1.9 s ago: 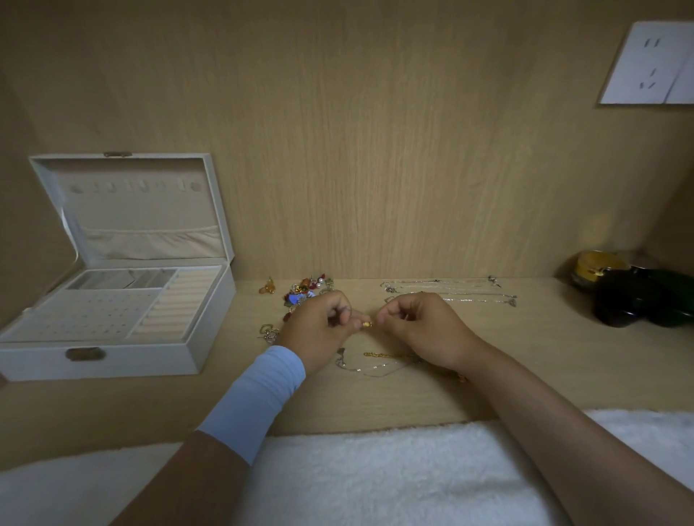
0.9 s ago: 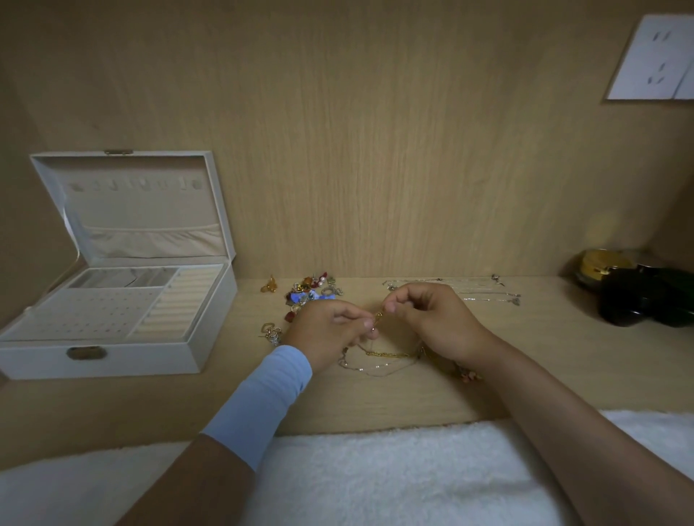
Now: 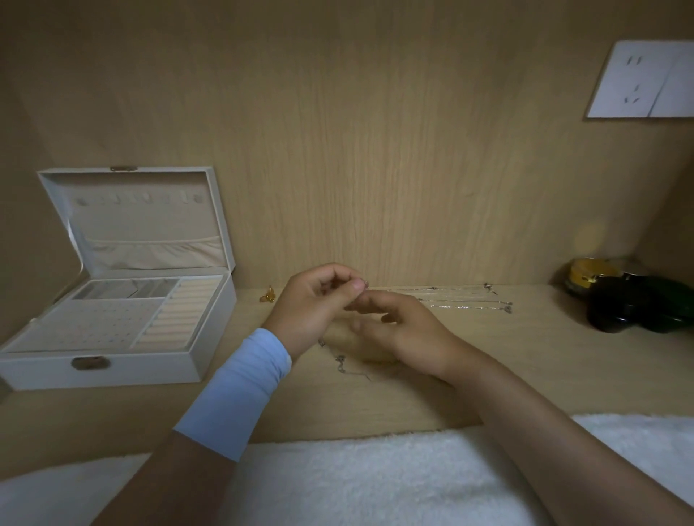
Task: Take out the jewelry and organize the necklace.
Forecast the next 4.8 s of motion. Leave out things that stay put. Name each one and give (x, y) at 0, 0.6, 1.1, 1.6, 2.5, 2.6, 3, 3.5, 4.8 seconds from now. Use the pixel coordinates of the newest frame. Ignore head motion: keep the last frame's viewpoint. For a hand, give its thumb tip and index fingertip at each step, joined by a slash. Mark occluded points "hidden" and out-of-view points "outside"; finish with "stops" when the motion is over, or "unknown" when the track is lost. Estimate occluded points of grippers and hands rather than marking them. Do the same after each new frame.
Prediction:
fine pale gold necklace: (364, 304) (387, 290) (459, 264) (461, 255) (462, 316) (467, 316) (450, 313) stops
silver necklace with small pendant: (352, 371) (352, 371) (352, 371) (352, 371) (352, 371) (352, 371) (352, 371) (352, 371) (356, 388)
left hand: (358, 282)/(367, 287) (319, 250)/(327, 255) (438, 232)/(444, 241) (407, 215)/(414, 219) (402, 307)/(402, 301) (424, 316)/(423, 298) (437, 336)/(421, 307) (395, 327)/(408, 330) (333, 365)/(336, 356)
right hand: (351, 324)/(339, 309) (415, 300)/(420, 321) (463, 287)/(450, 279) (471, 284)/(465, 296) (502, 305)/(504, 306) (498, 314)/(503, 305) (481, 335)/(500, 305) (461, 323)/(443, 318) (370, 385)/(369, 376)

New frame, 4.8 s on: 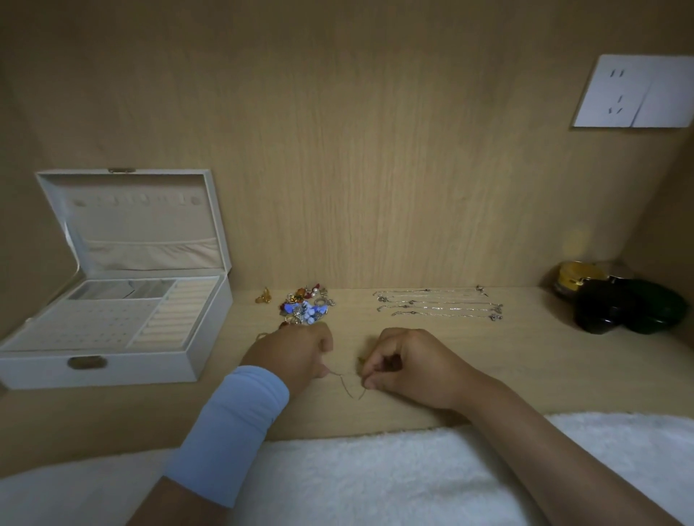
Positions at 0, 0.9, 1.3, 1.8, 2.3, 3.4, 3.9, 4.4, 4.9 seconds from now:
silver necklace with small pendant: (349, 388) (339, 309) (344, 331) (343, 383) (337, 379) (348, 380) (347, 395) (342, 398) (342, 398)
left hand: (327, 366)/(330, 357) (302, 266)/(305, 252) (260, 272)/(248, 255) (313, 343)/(330, 355) (280, 393)/(287, 379) (343, 357)/(347, 360) (331, 387)/(329, 399) (384, 364)/(385, 366) (412, 350)/(420, 352)
right hand: (363, 386)/(362, 377) (379, 329)/(369, 340) (388, 352)/(382, 362) (398, 376)/(385, 372) (406, 371)/(388, 364) (369, 382)/(371, 375) (385, 365)/(381, 365) (437, 369)/(429, 361) (455, 389)/(443, 366)

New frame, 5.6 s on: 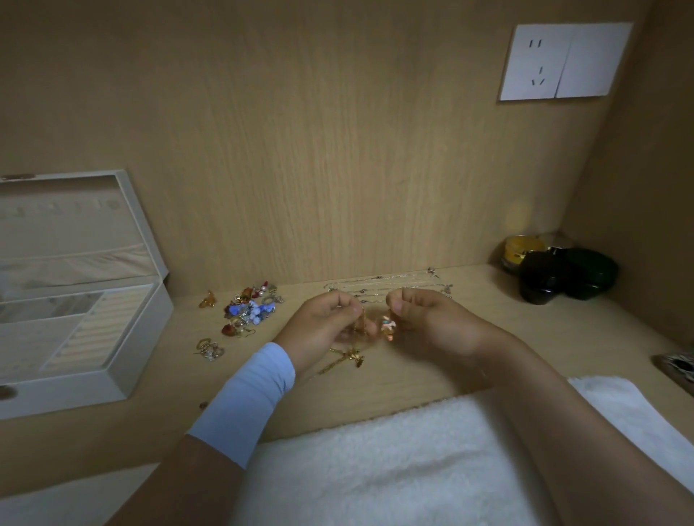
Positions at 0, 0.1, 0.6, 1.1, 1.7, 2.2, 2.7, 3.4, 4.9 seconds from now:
gold necklace with flower pendant: (377, 325) (376, 323) (362, 305) (356, 314) (353, 319) (397, 275) (404, 294) (414, 311) (368, 320)
left hand: (359, 308)/(364, 318) (353, 304)/(360, 314) (332, 307)/(338, 315) (330, 296)/(327, 293) (302, 265)/(316, 265) (388, 198)/(401, 190) (336, 281)/(342, 273) (358, 321)/(358, 305) (352, 360)/(350, 353)
right hand: (386, 302)/(391, 318) (384, 298)/(386, 310) (396, 283)/(395, 293) (376, 331)/(375, 317) (411, 308)/(402, 295) (367, 266)/(355, 261) (449, 296)/(445, 311) (438, 326)/(443, 301) (359, 354)/(358, 356)

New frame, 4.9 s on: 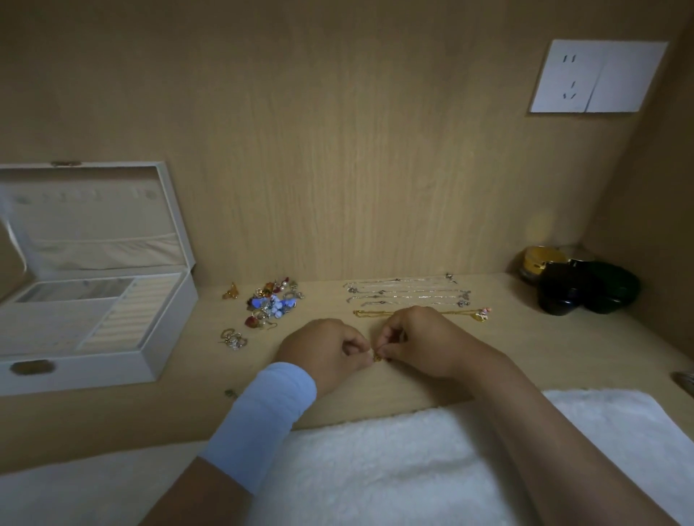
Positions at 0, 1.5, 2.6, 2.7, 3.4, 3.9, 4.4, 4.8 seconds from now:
thin yellow gold chain: (376, 356) (362, 308) (381, 337) (381, 338) (413, 280) (435, 329) (451, 329) (438, 330)
left hand: (373, 358)/(371, 351) (343, 302)/(348, 311) (379, 325)/(393, 301) (375, 320)/(383, 309) (355, 261)/(359, 271) (356, 315)/(363, 327) (395, 352)/(382, 317) (359, 322)/(364, 296)
right hand: (380, 353)/(379, 355) (394, 280)/(393, 287) (374, 308)/(381, 333) (377, 302)/(391, 328) (438, 288)/(427, 304) (462, 322)/(449, 324) (438, 348)/(457, 314) (418, 340)/(418, 311)

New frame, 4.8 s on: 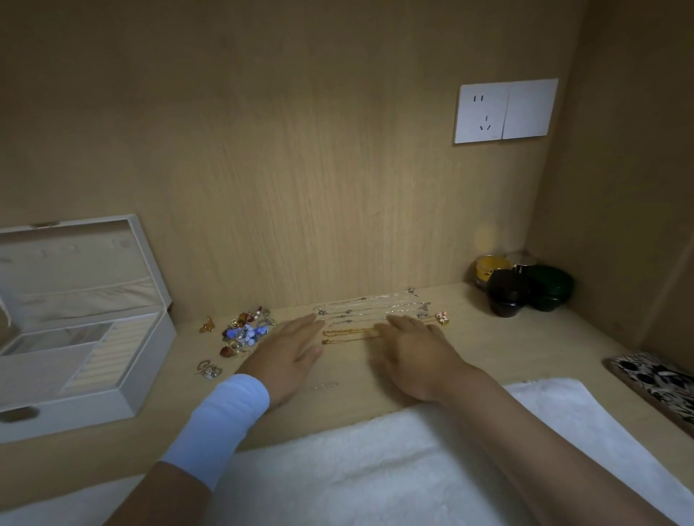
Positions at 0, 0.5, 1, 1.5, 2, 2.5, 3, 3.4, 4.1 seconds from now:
silver necklace with small pendant: (321, 386) (293, 395) (301, 349) (338, 351) (394, 352) (368, 317) (379, 311) (393, 334) (362, 350)
left hand: (319, 341)/(325, 317) (290, 389)/(294, 385) (286, 349)/(298, 355) (297, 361)/(309, 361) (344, 352)/(355, 353) (373, 299)/(362, 293) (373, 314)/(384, 314) (349, 341)/(355, 345) (365, 383)/(353, 340)
right hand: (375, 352)/(376, 326) (307, 379)/(310, 379) (320, 320)/(316, 340) (375, 321)/(371, 327) (441, 330)/(428, 332) (361, 314)/(356, 303) (381, 281)/(380, 280) (438, 322)/(439, 334) (403, 360)/(424, 328)

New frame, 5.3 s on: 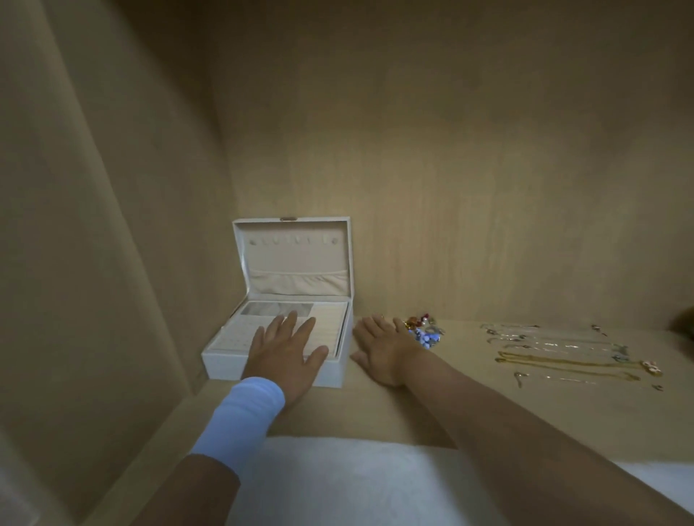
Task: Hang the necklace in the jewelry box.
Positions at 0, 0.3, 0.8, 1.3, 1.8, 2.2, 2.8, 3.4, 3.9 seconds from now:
white jewelry box: (288, 304) (286, 304) (289, 307) (324, 333) (353, 340) stops
silver necklace with small pendant: (569, 380) (569, 380) (569, 380) (569, 380) (569, 380) (569, 380) (548, 358) (508, 313) (403, 289)
left hand: (324, 342)/(312, 312) (324, 345)/(318, 321) (343, 364)/(328, 326) (386, 403)/(375, 353) (454, 382)/(433, 357) (524, 367)/(527, 367) (537, 365)/(542, 360) (485, 296)/(487, 306) (386, 262)/(393, 267)
right hand: (353, 350)/(359, 322) (378, 345)/(391, 333) (354, 351)/(336, 331) (415, 374)/(392, 363) (469, 368)/(439, 340) (537, 364)/(528, 360) (539, 357)/(541, 365) (501, 284)/(498, 297) (394, 269)/(387, 265)

